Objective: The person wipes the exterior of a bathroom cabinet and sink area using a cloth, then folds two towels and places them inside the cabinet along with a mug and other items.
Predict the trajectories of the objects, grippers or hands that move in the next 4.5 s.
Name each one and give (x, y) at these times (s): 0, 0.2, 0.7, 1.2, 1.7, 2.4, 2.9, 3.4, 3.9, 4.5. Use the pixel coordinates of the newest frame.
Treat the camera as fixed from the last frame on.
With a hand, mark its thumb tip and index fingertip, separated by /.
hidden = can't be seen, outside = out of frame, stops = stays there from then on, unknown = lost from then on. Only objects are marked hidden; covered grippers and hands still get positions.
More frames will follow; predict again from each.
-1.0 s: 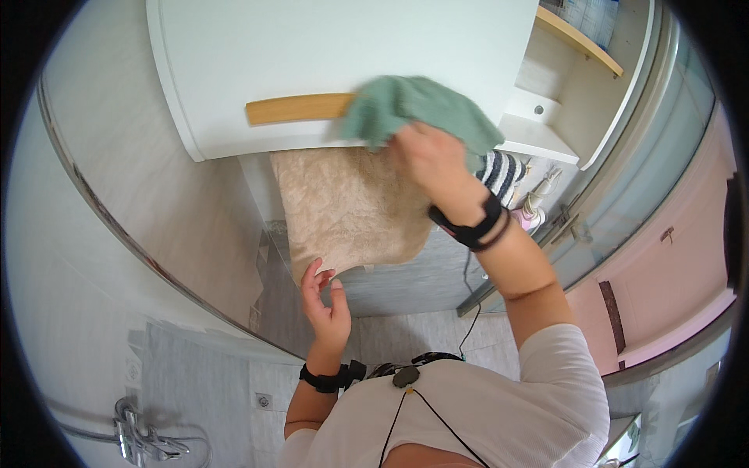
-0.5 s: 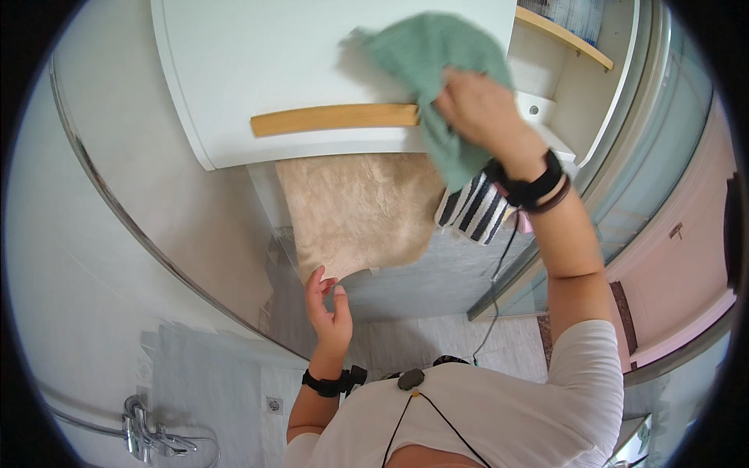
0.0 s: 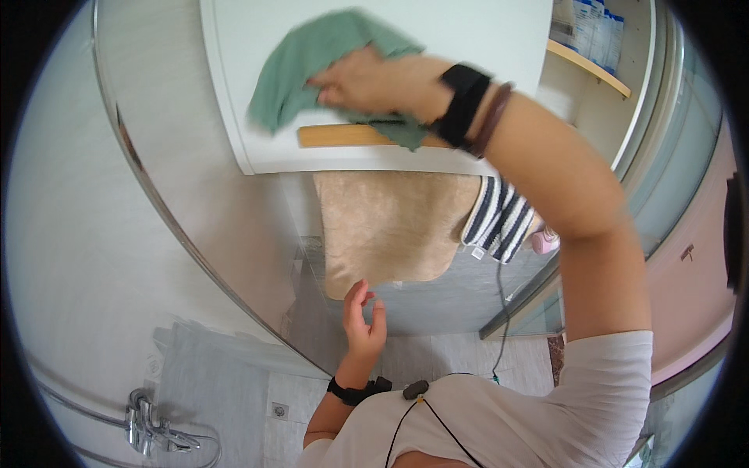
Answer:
large green cloth: (322, 68) (317, 25) (410, 64) (511, 133) (544, 295) (615, 331) (574, 389) (575, 398) (553, 379) (538, 312)
darker green cloth: hidden hidden hidden hidden (649, 455) (649, 455) (649, 455) (649, 455) (649, 455) (610, 403)
left hand: (378, 304)/(367, 285) (371, 309)/(363, 293) (387, 307)/(383, 292) (424, 294)/(428, 282) (512, 287)/(519, 280) (578, 332)/(582, 329) (571, 400)/(577, 394) (568, 409)/(564, 398) (554, 390)/(551, 380) (543, 319)/(545, 302)
right hand: (317, 89)/(304, 76) (282, 10)/(290, 1) (411, 94)/(411, 75) (502, 159)/(503, 150) (532, 306)/(536, 288) (630, 335)/(623, 317) (593, 403)/(593, 393) (633, 436)/(635, 440) (631, 454)/(633, 454) (625, 406)/(621, 389)

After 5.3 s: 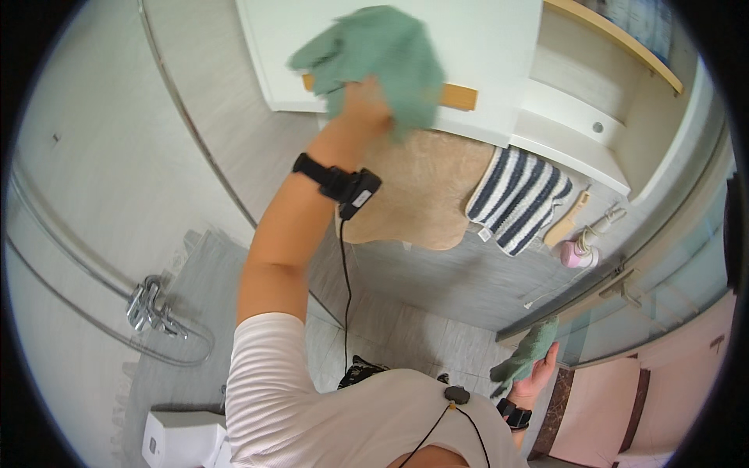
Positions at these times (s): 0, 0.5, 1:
large green cloth: (377, 64) (201, 77) (269, 207)
darker green cloth: (525, 355) (519, 352) (510, 335)
left hand: (403, 80)/(399, 53) (239, 69)/(215, 65) (282, 217)/(282, 198)

